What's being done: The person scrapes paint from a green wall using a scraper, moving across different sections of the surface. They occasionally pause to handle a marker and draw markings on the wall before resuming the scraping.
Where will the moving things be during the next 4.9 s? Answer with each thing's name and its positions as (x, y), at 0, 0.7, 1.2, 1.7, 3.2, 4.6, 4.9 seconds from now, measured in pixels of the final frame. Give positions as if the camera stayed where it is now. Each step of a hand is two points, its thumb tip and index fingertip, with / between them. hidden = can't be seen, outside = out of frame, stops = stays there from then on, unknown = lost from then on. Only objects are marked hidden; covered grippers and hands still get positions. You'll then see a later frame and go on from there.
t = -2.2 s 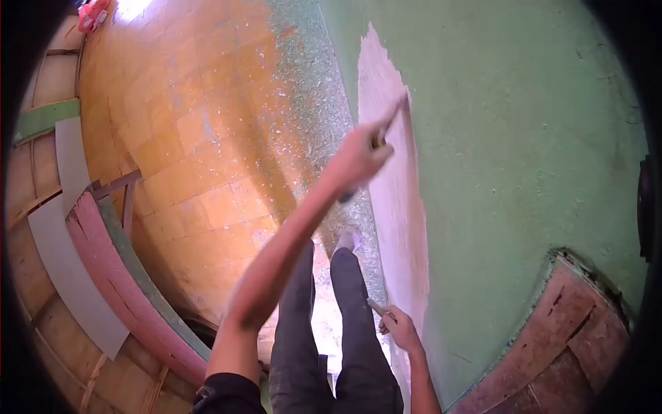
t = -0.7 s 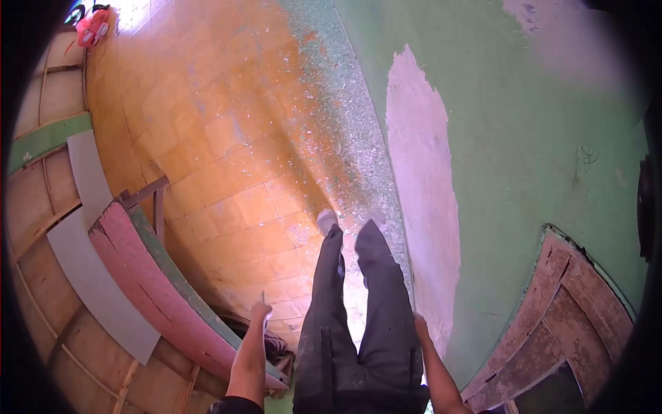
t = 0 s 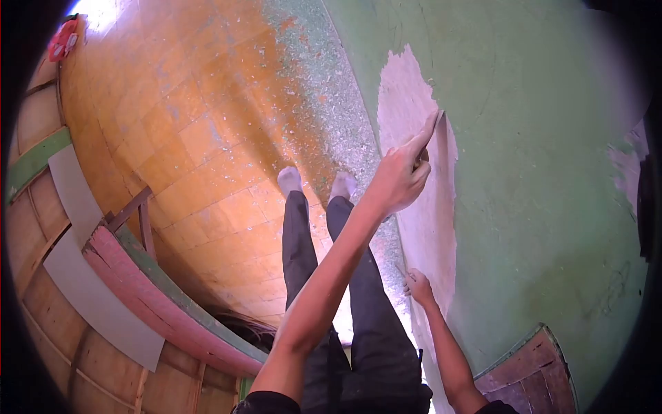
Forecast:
paint scraper with dark handle: (423, 151) (424, 146) (425, 140) (429, 156) (424, 152) (418, 124) (416, 126)
gray marker: (405, 274) (396, 277) (394, 277) (395, 279) stops
left hand: (421, 162)/(432, 107) (418, 154)/(433, 110) (417, 145)/(430, 100) (420, 162)/(433, 118) (427, 154)/(430, 108) (411, 133)/(425, 86) (410, 134)/(422, 89)
right hand: (406, 276)/(404, 272) (398, 282)/(397, 281) (398, 284)/(396, 281) (399, 284)/(397, 283) stops

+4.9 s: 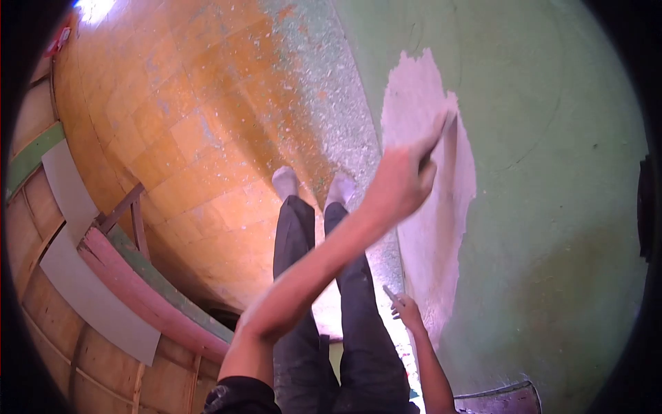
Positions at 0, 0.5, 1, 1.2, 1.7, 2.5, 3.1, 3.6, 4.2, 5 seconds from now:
paint scraper with dark handle: (430, 153) (424, 94) (429, 167) (424, 126) (446, 235) (445, 196) (444, 172) (442, 194) (446, 169) (443, 178)
left hand: (423, 162)/(442, 108) (425, 116)/(432, 62) (419, 176)/(442, 125) (433, 123)/(424, 67) (450, 245)/(457, 188) (436, 197)/(463, 148) (430, 184)/(457, 131) (427, 197)/(451, 146) (430, 180)/(454, 122) (435, 179)/(458, 116)

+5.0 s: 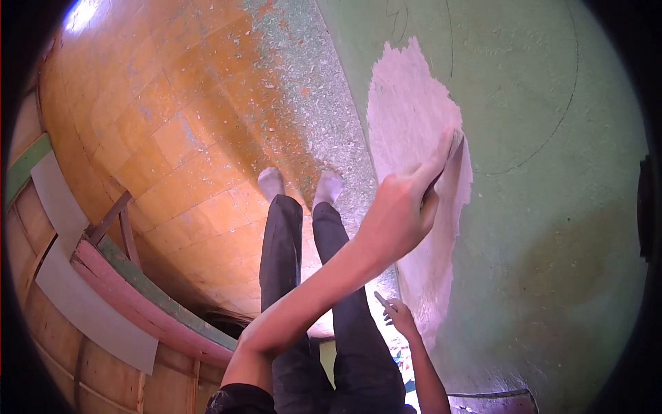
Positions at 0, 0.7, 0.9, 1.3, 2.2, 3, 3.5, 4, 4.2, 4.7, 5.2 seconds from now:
paint scraper with dark handle: (434, 181) (424, 148) (410, 136) (232, 349) hidden hidden (66, 264) hidden (123, 353) (418, 188) (425, 187)
gray marker: (383, 301) (381, 300) (387, 289) (337, 316) hidden hidden hidden hidden hidden hidden hidden
left hand: (425, 182)/(450, 112) (412, 153)/(445, 93) (392, 150)/(417, 93) (236, 345)/(258, 356) unknown
right hand: (386, 307)/(384, 305) (388, 306)/(386, 304) (389, 296)/(387, 292) (345, 330)/(344, 316) unknown

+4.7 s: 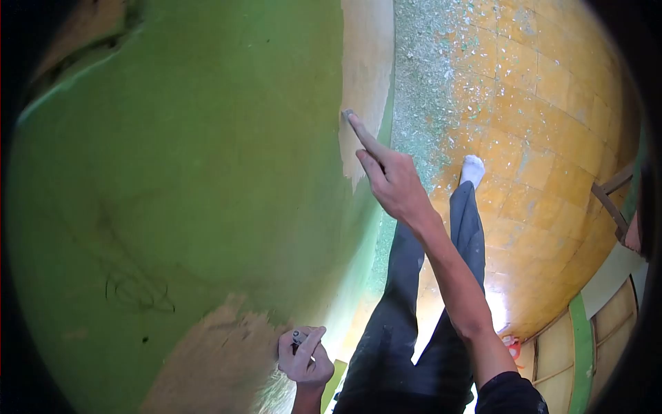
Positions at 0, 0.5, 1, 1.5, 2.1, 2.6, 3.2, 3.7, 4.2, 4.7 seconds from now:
paint scraper with dark handle: (376, 160) (372, 162) (377, 171) (375, 146) (381, 149) (382, 105) (384, 95) (378, 90) (380, 92) (379, 40)
gray marker: (299, 338) (298, 339) (300, 338) (301, 333) (306, 331) (306, 328) (307, 322) (310, 323) (313, 319) (315, 316)
left hand: (310, 343)/(320, 328) (310, 338)/(323, 323) (311, 337)/(324, 322) (313, 332)/(326, 319) (317, 328)/(329, 316) (318, 326)/(331, 315) (320, 322)/(333, 311) (321, 321)/(334, 308) (324, 317)/(338, 303) (326, 317)/(338, 304)
right hand: (363, 159)/(356, 120) (368, 168)/(354, 126) (365, 165)/(352, 122) (365, 136)/(354, 94) (369, 136)/(353, 93) (379, 113)/(354, 62) (388, 107)/(353, 53) (375, 94)/(354, 39) (379, 92)/(352, 35) (384, 59)/(354, 9)

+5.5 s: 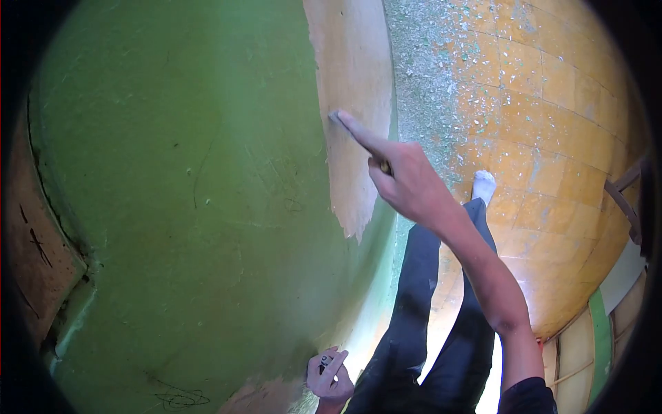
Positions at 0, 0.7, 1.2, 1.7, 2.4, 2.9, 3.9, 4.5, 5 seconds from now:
paint scraper with dark handle: (379, 160) (370, 110) (371, 94) (357, 35) (369, 293) (371, 293) (374, 283) (373, 285) (373, 277)
gray marker: (326, 363) (326, 364) (325, 363) (326, 363) (325, 362) (340, 356) stops
left hand: (337, 364)/(345, 352) (335, 362)/(343, 353) (336, 362)/(344, 354) (335, 361)/(344, 353) (336, 360)/(346, 352) (349, 357)/(358, 349) stops
right hand: (373, 146)/(340, 93) (371, 116)/(330, 61) (370, 99)/(324, 44) (359, 45)/outside (362, 301)/(360, 257) (367, 297)/(361, 259) (379, 283)/(357, 248) (379, 284)/(358, 252) (380, 280)/(358, 246)

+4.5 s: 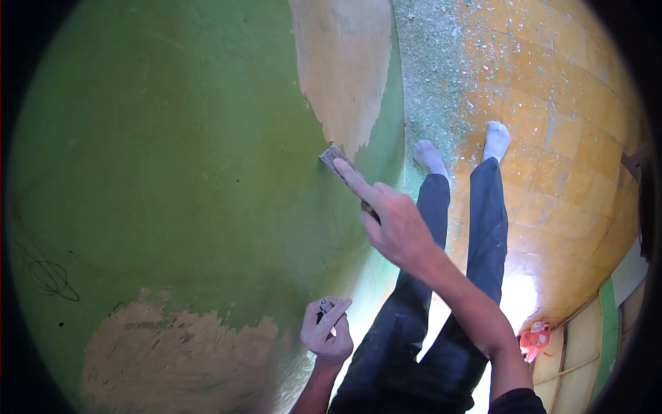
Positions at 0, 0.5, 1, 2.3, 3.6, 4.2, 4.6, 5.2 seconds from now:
paint scraper with dark handle: (366, 205) (365, 191) (360, 159) (373, 192) (368, 109) (367, 106) (363, 99) (357, 76)
right hand: (374, 208)/(344, 156) (375, 200)/(342, 145) (370, 174)/(334, 113) (381, 190)/(341, 134) (367, 108)/(328, 46) (371, 99)/(325, 39) (369, 102)/(320, 39) (363, 86)/(307, 21)

